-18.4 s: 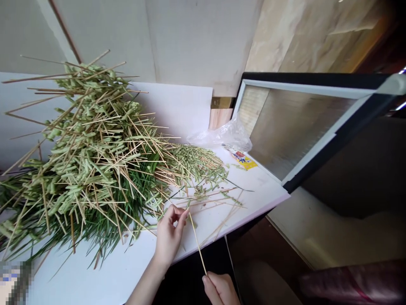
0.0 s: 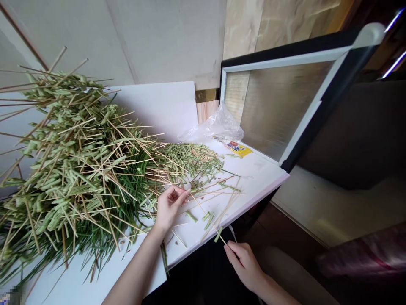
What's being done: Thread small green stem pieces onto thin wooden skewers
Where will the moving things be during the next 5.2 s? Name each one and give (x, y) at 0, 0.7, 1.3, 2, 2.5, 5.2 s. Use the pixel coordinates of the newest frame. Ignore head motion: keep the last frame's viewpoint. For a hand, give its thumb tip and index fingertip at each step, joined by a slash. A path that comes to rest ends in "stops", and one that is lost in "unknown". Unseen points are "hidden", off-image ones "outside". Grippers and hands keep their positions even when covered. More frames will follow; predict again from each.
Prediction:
small green stem piece: (188, 191) (191, 192) (198, 199) (190, 190) (192, 190) hidden
left hand: (191, 192)/(185, 195) (191, 194)/(188, 192) (202, 203)/(200, 206) (191, 191)/(190, 194) (193, 191)/(191, 196) (199, 148)/(196, 148)

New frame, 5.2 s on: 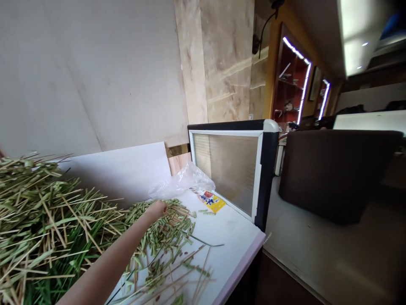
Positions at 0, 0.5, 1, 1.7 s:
short pale green stem piece: hidden (149, 258) (140, 297) (144, 296)
left hand: (171, 210)/(168, 210) (146, 262)/(145, 256) outside/(131, 298) outside/(137, 300)

